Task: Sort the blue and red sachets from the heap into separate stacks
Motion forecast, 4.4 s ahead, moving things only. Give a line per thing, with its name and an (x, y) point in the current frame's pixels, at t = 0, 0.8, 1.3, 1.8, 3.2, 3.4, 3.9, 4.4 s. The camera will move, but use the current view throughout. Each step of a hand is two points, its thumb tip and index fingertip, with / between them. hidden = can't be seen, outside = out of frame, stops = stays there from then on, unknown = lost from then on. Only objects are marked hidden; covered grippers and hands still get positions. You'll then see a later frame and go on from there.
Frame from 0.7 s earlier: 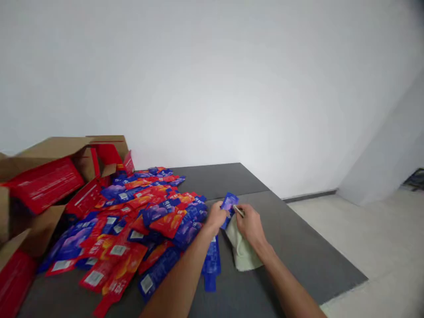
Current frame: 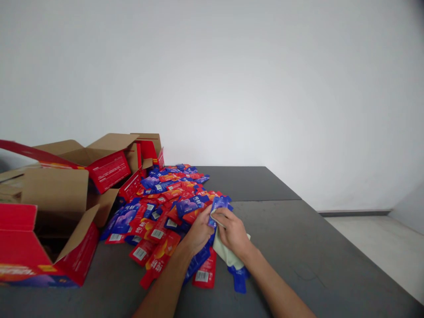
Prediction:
pale green cloth: (229, 251) (227, 253) (227, 250) (234, 246) (281, 288) (309, 300) (323, 264) (371, 290)
blue sachet: (219, 211) (215, 211) (217, 219) (220, 223) (224, 235) stops
left hand: (218, 233)/(221, 206) (214, 226)/(216, 204) (217, 217)/(216, 207) (225, 227)/(227, 214) (258, 259)/(260, 235) (287, 281)/(278, 244) (324, 271)/(309, 246) (298, 263)/(286, 239)
right hand: (220, 223)/(208, 218) (220, 226)/(210, 222) (225, 220)/(221, 214) (236, 215)/(229, 207) (259, 231)/(253, 233) (272, 234)/(272, 238) (324, 271)/(310, 246) (319, 266)/(304, 240)

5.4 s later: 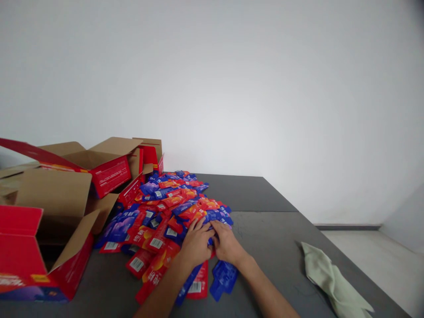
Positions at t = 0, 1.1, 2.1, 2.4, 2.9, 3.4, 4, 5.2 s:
blue sachet: hidden hidden (210, 236) (208, 234) (202, 244) (203, 247) (208, 234) (228, 220)
left hand: (211, 246)/(219, 232) (198, 249)/(202, 228) (197, 240)/(208, 225) (197, 228)/(197, 218) (195, 219)/(193, 231) (197, 220)/(197, 231) (210, 236)/(205, 220) (229, 223)/(223, 208)
right hand: (216, 240)/(209, 224) (195, 233)/(205, 219) (217, 240)/(215, 232) (217, 237)/(220, 235) (205, 235)/(209, 245) (207, 231)/(205, 242) (215, 225)/(213, 235) (235, 220)/(236, 209)

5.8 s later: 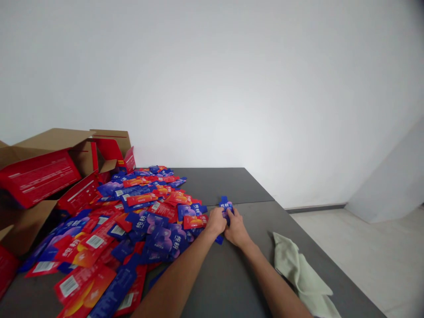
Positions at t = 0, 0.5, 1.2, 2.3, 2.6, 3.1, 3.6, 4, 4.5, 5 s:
pale green cloth: (299, 275) (299, 275) (299, 275) (207, 234) (142, 245) (41, 272) (11, 287) (15, 296) stops
blue sachet: (217, 238) (217, 238) (217, 238) (217, 238) (217, 238) (217, 238) (217, 238) (217, 238) (217, 238) (198, 232)
left hand: (224, 218)/(229, 215) (211, 231)/(213, 225) (222, 241)/(222, 230) (209, 275)/(206, 232) (129, 267)/(137, 235) (3, 310)/(23, 267) outside/(31, 281) (82, 275)/(90, 245) (179, 238)/(182, 219) (192, 243)/(197, 225)
right hand: (226, 225)/(227, 209) (229, 220)/(229, 210) (244, 234)/(243, 222) (208, 249)/(214, 228) (128, 261)/(136, 237) (25, 304)/(13, 294) outside (102, 274)/(90, 264) (191, 239)/(187, 225) (200, 244)/(195, 227)

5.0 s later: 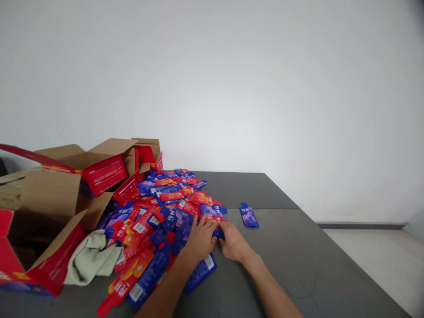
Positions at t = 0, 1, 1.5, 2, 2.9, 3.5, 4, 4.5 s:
blue sachet: (219, 231) (219, 227) (224, 233) (237, 213) (237, 212) (232, 218) stops
blue sachet: (213, 210) (213, 210) (213, 210) (213, 210) (213, 210) (208, 211) (209, 220) (208, 222)
left hand: (215, 239)/(219, 224) (218, 238)/(217, 237) (223, 246)/(223, 241) unknown
right hand: (222, 242)/(217, 225) (232, 214)/(230, 218) (233, 217)/(235, 226) (250, 228)/(245, 216) (248, 226)/(243, 217) (235, 231)/(233, 220) (222, 228)/(220, 220) (215, 234)/(210, 223)

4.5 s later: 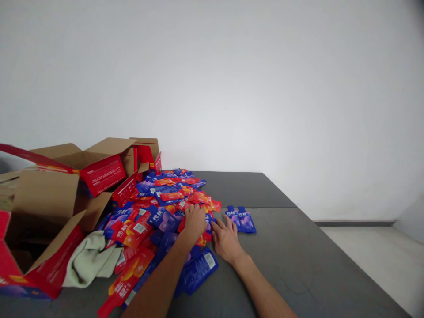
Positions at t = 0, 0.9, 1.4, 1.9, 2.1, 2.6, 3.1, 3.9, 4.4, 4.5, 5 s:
blue sachet: (245, 221) (245, 221) (245, 221) (245, 221) (245, 221) (245, 221) (245, 221) (235, 209) (232, 207) (232, 206) (231, 211)
blue sachet: (233, 218) (233, 218) (233, 218) (233, 218) (233, 218) (233, 218) (233, 218) (225, 211) stops
blue sachet: (208, 221) (228, 218) (224, 218) (224, 218) (224, 218) (224, 218) (224, 218) (214, 209) (216, 208) (218, 208) (217, 212)
red sachet: (210, 221) (210, 221) (186, 229) (164, 223) (152, 226) (137, 229) (188, 239) stops
left hand: (202, 218)/(203, 213) (223, 217)/(220, 212) (225, 253)/(221, 231) (204, 240)/(207, 227) (194, 240)/(196, 228) (180, 242)/(183, 230) (199, 239)/(194, 231) (219, 224)/(218, 212) (223, 224)/(223, 212) (224, 224)/(224, 212) (215, 217)/(216, 208)
right hand: (216, 232)/(211, 222) (237, 235)/(236, 217) (207, 206)/(206, 200) unknown

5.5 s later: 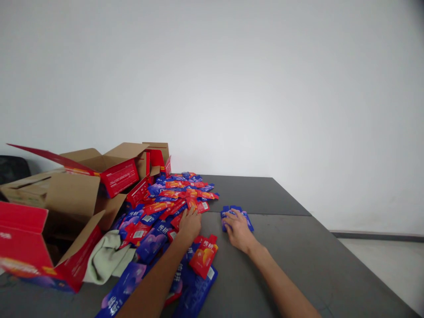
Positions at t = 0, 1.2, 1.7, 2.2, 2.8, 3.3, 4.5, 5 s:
blue sachet: (245, 219) (245, 219) (245, 219) (245, 219) (252, 215) (252, 213) (255, 222) (255, 222)
blue sachet: (235, 213) (235, 213) (235, 213) (235, 213) (244, 214) (245, 213) (247, 220) (247, 220)
blue sachet: (198, 290) (196, 292) (219, 227) (224, 221) (230, 215) stops
red sachet: (204, 255) (204, 255) (204, 255) (204, 255) (204, 255) (204, 255) (207, 291) (208, 291)
right hand: (229, 227)/(222, 221) (205, 276)/(197, 281) (226, 223)/(222, 226) (236, 233)/(233, 219) (244, 231)/(239, 218) (246, 230)/(241, 217) (216, 260)/(207, 261) (218, 253)/(206, 246)

